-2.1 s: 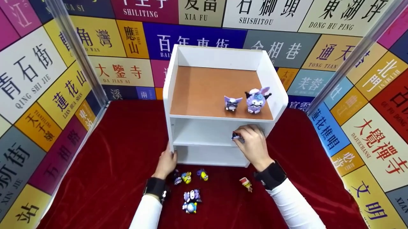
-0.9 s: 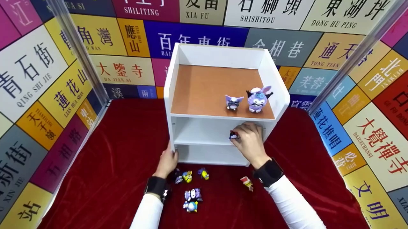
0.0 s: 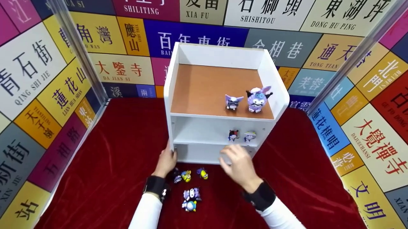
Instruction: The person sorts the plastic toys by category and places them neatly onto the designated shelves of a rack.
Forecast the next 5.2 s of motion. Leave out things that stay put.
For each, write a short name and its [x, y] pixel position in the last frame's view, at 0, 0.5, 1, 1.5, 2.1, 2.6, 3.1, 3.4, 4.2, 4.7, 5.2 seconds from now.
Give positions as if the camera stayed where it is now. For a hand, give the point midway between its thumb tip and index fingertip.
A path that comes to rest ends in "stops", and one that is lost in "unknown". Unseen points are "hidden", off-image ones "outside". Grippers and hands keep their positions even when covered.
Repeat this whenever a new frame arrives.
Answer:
yellow minion figurine with red and white outfit: hidden hidden hidden hidden [233, 170] [238, 157] [237, 159] [234, 160] [236, 156] stops
right hand: [225, 152] [241, 180] [249, 178] [250, 176] [233, 170] [238, 155] [237, 157] [238, 156] [242, 154] stops

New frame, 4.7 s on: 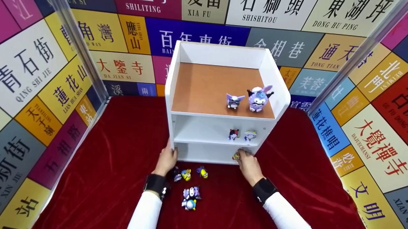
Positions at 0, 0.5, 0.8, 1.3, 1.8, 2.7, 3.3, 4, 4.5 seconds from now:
yellow minion figurine with purple base: [203, 172] [203, 172] [203, 172] [203, 172] [203, 172] [203, 172] [203, 172] [202, 174] [214, 165]
right hand: [242, 153] [242, 153] [242, 153] [242, 151] [242, 151] [240, 150] [220, 164] [205, 176] [216, 163]

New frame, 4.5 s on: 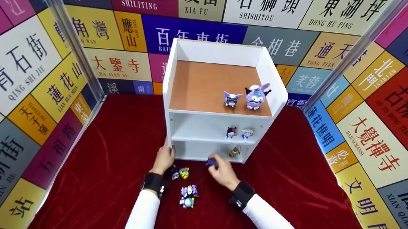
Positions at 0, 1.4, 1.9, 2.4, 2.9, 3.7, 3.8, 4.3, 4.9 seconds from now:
yellow minion figurine with purple base: [212, 163] [224, 151] stops
right hand: [214, 160] [229, 147] [226, 145] [229, 148] [228, 147] [228, 149] stops

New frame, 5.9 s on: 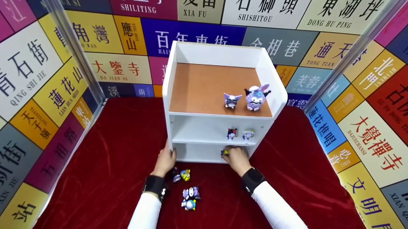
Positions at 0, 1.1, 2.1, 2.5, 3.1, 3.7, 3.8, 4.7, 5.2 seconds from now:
black-eared purple Kuromi figurine: [177, 176] [177, 176] [177, 176] hidden hidden hidden hidden [203, 146] [199, 131]
left hand: [177, 139] [178, 139] [176, 138] [179, 160] [188, 170] [184, 174] [184, 173] [209, 142] [210, 127]
right hand: [227, 152] [261, 146] [253, 146] [254, 148] stops

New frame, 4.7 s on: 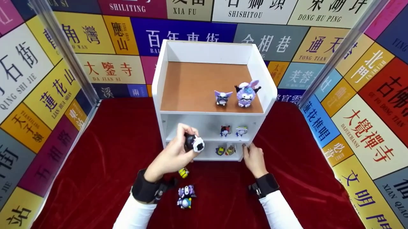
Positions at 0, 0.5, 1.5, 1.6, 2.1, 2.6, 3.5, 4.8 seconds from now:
black-eared purple Kuromi figurine: [194, 144] [189, 129] [186, 101] [187, 98] [191, 92] [196, 90] [205, 94] [204, 94]
left hand: [201, 140] [201, 125] [202, 94] [199, 89] [199, 82] [200, 87] [206, 89] [205, 110]

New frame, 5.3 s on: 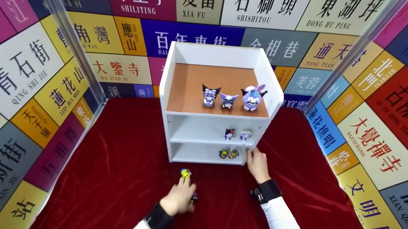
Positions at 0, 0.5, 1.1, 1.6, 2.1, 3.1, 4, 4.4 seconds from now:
black-eared purple Kuromi figurine: hidden hidden [193, 174] [198, 160] [196, 154] [186, 119] [191, 94] [190, 93]
left hand: [198, 194] [194, 197] [202, 172] [208, 156] [203, 144] [197, 113] [198, 91] [196, 90]

